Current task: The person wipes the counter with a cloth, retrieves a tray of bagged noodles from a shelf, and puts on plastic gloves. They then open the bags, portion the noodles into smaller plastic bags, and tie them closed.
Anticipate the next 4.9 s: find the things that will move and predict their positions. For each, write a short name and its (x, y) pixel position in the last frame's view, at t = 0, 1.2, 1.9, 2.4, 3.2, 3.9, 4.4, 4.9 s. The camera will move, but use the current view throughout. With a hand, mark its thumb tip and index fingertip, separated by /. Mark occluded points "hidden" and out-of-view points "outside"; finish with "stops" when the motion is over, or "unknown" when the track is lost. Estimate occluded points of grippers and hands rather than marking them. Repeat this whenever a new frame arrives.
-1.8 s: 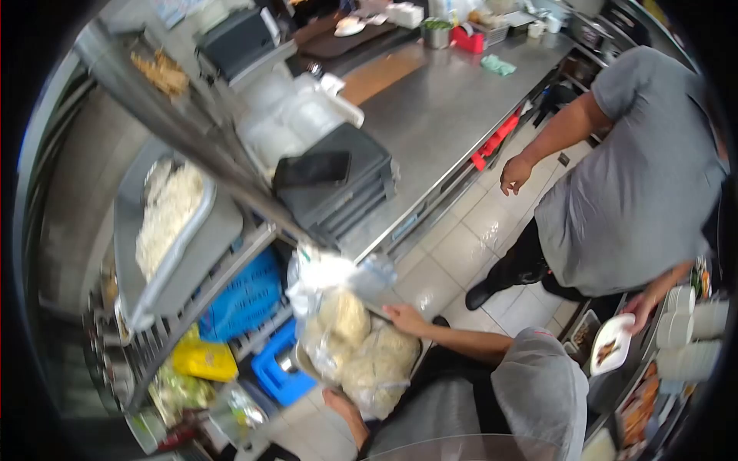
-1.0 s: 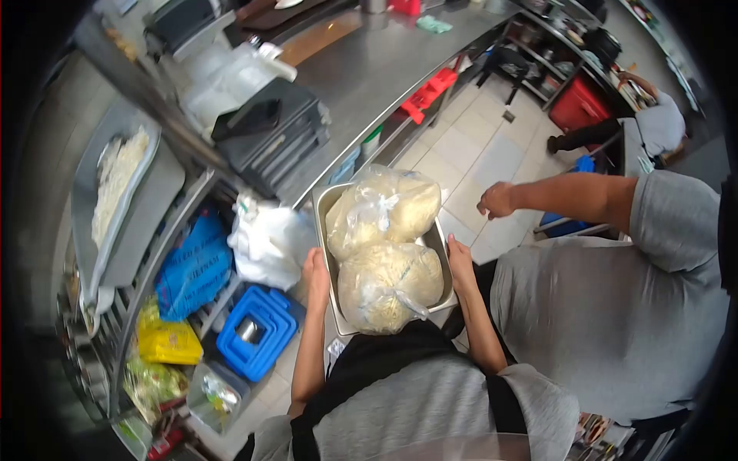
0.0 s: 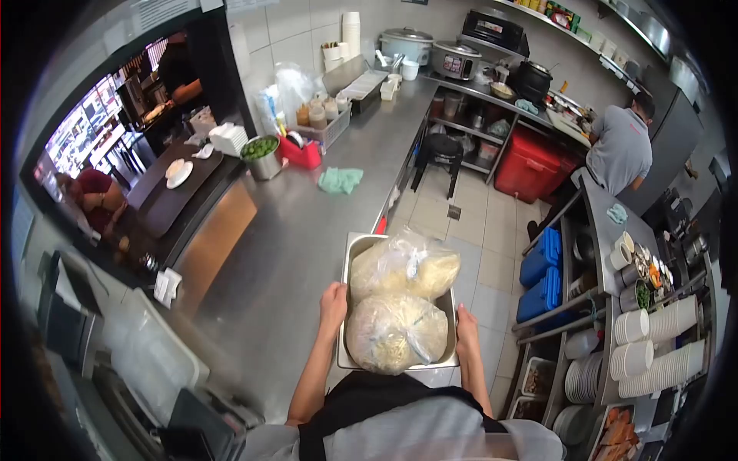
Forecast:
stainless steel tray: (399, 305) (376, 152) (376, 137) stops
bag of noodles: (395, 333) (395, 333) (386, 162) (391, 132) (397, 94) (390, 102) stops
green cloth: (340, 180) (340, 180) (340, 180) (340, 180) (336, 180) (392, 146) (366, 178) (297, 272)
left hand: (342, 287)/(343, 296) (359, 155)/(361, 160) (365, 152)/(368, 157) (372, 157)/(374, 163) (352, 172)/(347, 171) (387, 139)/(381, 137) (384, 196)/(371, 194) (417, 287)/(409, 293)
right hand: (461, 305)/(450, 312) (391, 125)/(394, 129) (408, 124)/(403, 121) (398, 101)/(396, 99) (389, 82)/(390, 81) (386, 82)/(379, 75) (357, 180)/(342, 173) (307, 304)/(276, 283)

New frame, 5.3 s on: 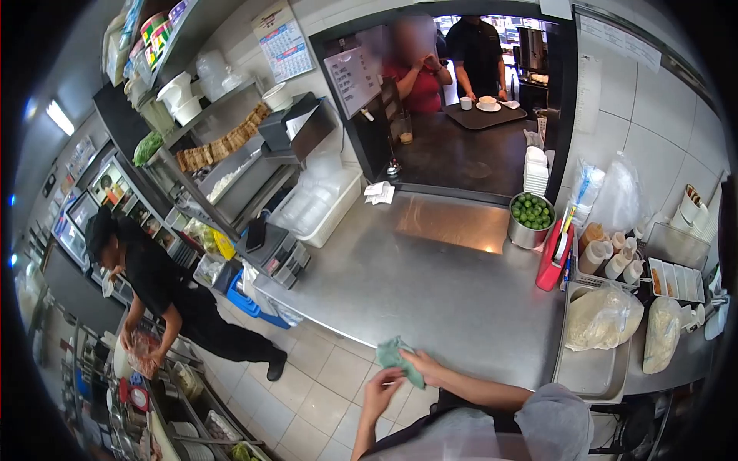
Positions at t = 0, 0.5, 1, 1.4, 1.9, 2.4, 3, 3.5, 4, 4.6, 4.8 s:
green cloth: (399, 360) (463, 294) (440, 294) (379, 266) (375, 254) (369, 251) (370, 253) (372, 253) (372, 259) stops
bundle of clear plastic gloves: hidden hidden hidden hidden hidden hidden hidden hidden (261, 172) (305, 202) (307, 207)
left hand: (402, 380)/(399, 370) (470, 318)/(461, 319) (398, 276)/(399, 243) (333, 274)/(347, 262) (253, 173)/(245, 163) (257, 142)/(252, 137) (268, 141)/(265, 140) (257, 144)/(253, 138) (261, 169)/(256, 168) (298, 185)/(314, 193) (305, 197)/(314, 200)
right hand: (399, 353)/(393, 356) (473, 298)/(460, 294) (408, 305)/(420, 283) (350, 273)/(359, 257) (348, 260)/(356, 243) (347, 256)/(353, 242) (349, 257)/(352, 242) (350, 258)/(354, 242) (336, 234)/(337, 219) (312, 208)/(310, 196) (316, 212)/(314, 202)

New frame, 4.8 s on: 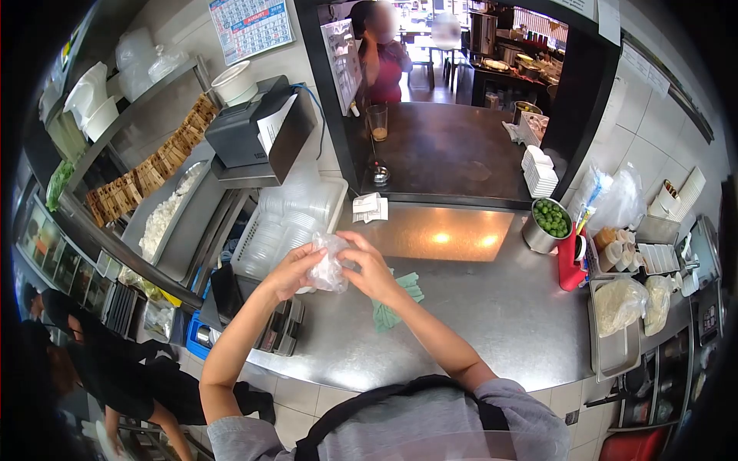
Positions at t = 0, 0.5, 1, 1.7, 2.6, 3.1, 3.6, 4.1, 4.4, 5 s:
bundle of clear plastic gloves: (326, 262) (333, 266) (339, 274) (206, 201) hidden hidden hidden hidden hidden hidden
left hand: (321, 248)/(330, 247) (309, 260)/(311, 247) (328, 264)/(336, 259) (201, 219)/(202, 211) (226, 219)/(219, 200) (509, 337)/(510, 331) (590, 451)/(603, 435) outside (625, 453)/(633, 449) (653, 437)/(657, 434)
right hand: (342, 268)/(338, 253) (343, 270)/(350, 262) (354, 276)/(347, 263) (397, 225)/(380, 217) (508, 283)/(504, 286) (578, 370)/(573, 370) outside (596, 455)/(605, 449) (636, 446)/(634, 438) unknown

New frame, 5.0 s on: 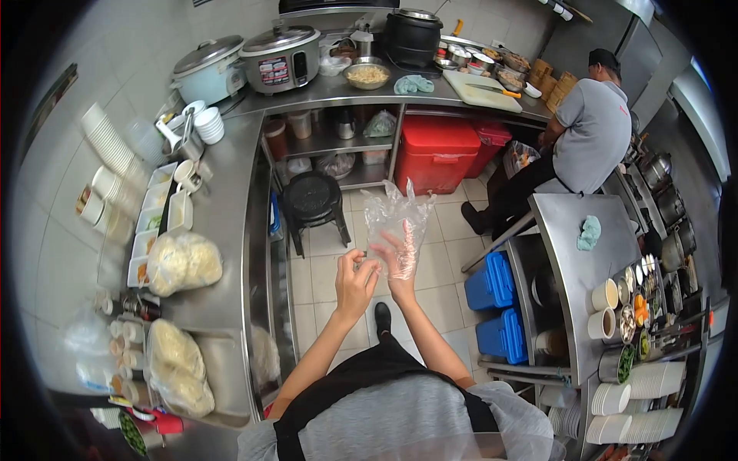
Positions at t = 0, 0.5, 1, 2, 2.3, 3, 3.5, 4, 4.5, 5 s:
white kitchen scale: hidden hidden outside outside outside outside outside outside (231, 88) (237, 106)
left hand: (377, 272)/(372, 266) (405, 164)/(401, 155) (381, 133)/(385, 129) outside outside outside outside outside (262, 92)/(229, 100) (257, 109)/(230, 119)
right hand: (390, 248)/(408, 224) (393, 154)/(383, 154) (386, 91)/(363, 93) outside outside outside outside outside outside (202, 41)/(202, 42)

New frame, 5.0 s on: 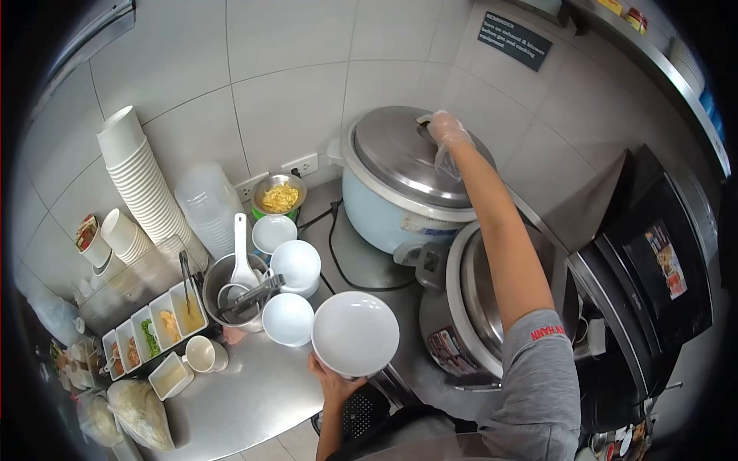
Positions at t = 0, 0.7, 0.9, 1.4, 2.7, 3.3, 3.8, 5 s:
white kitchen scale: (354, 338) (346, 336) (346, 335) (350, 332) (332, 433) hidden hidden hidden
steel rice cooker lid: (417, 153) (480, 74) (443, 86) (417, 154) (412, 157) stops
left hand: (369, 374)/(322, 349) (356, 371)/(334, 343) (354, 374)/(335, 346) (363, 371)/(328, 343) (351, 446)/(297, 431) unknown
right hand: (433, 123)/(433, 122) (516, 41)/(525, 45) (480, 65)/(487, 67) (436, 119)/(432, 119) unknown

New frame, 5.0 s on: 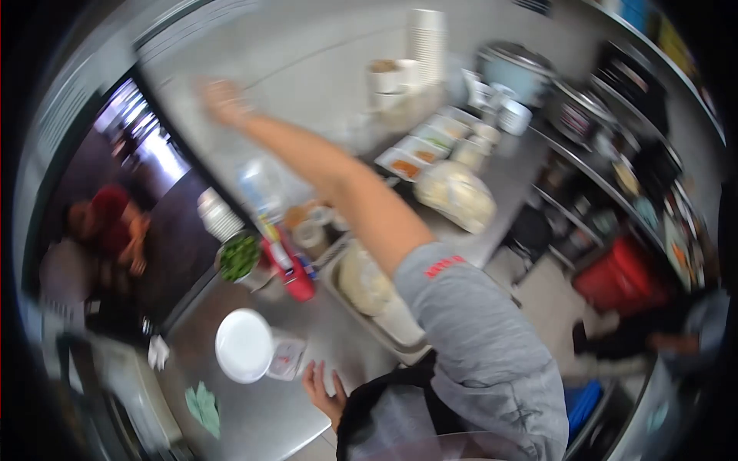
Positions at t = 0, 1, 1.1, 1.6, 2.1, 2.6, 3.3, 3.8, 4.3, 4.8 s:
bag of noodles: (364, 280) (364, 280) (364, 280) (364, 280) (364, 280) (364, 280) (364, 280) (381, 264) (385, 261) (389, 268)
small clear plastic bag: hidden (564, 259) (568, 261) (596, 210) (534, 213) (450, 230) (368, 270) (377, 280) (376, 285) (350, 287)
left hand: (333, 373)/(321, 363) (522, 286)/(532, 269) (531, 286)/(542, 270) (517, 253)/(526, 241) (528, 239)/(528, 213) (435, 218)/(440, 196) (375, 267)/(352, 254) (385, 259)/(376, 255) (385, 259)/(374, 252) (364, 265)/(366, 260)
right hand: (208, 97)/(204, 91) (595, 222)/(586, 215) (596, 225)/(588, 220) (638, 197)/(634, 194) (568, 178)/(557, 169) (465, 277)/(461, 264) (397, 257)/(375, 210) (392, 267)/(379, 260) (393, 263)/(387, 253) (393, 232)/(393, 224)

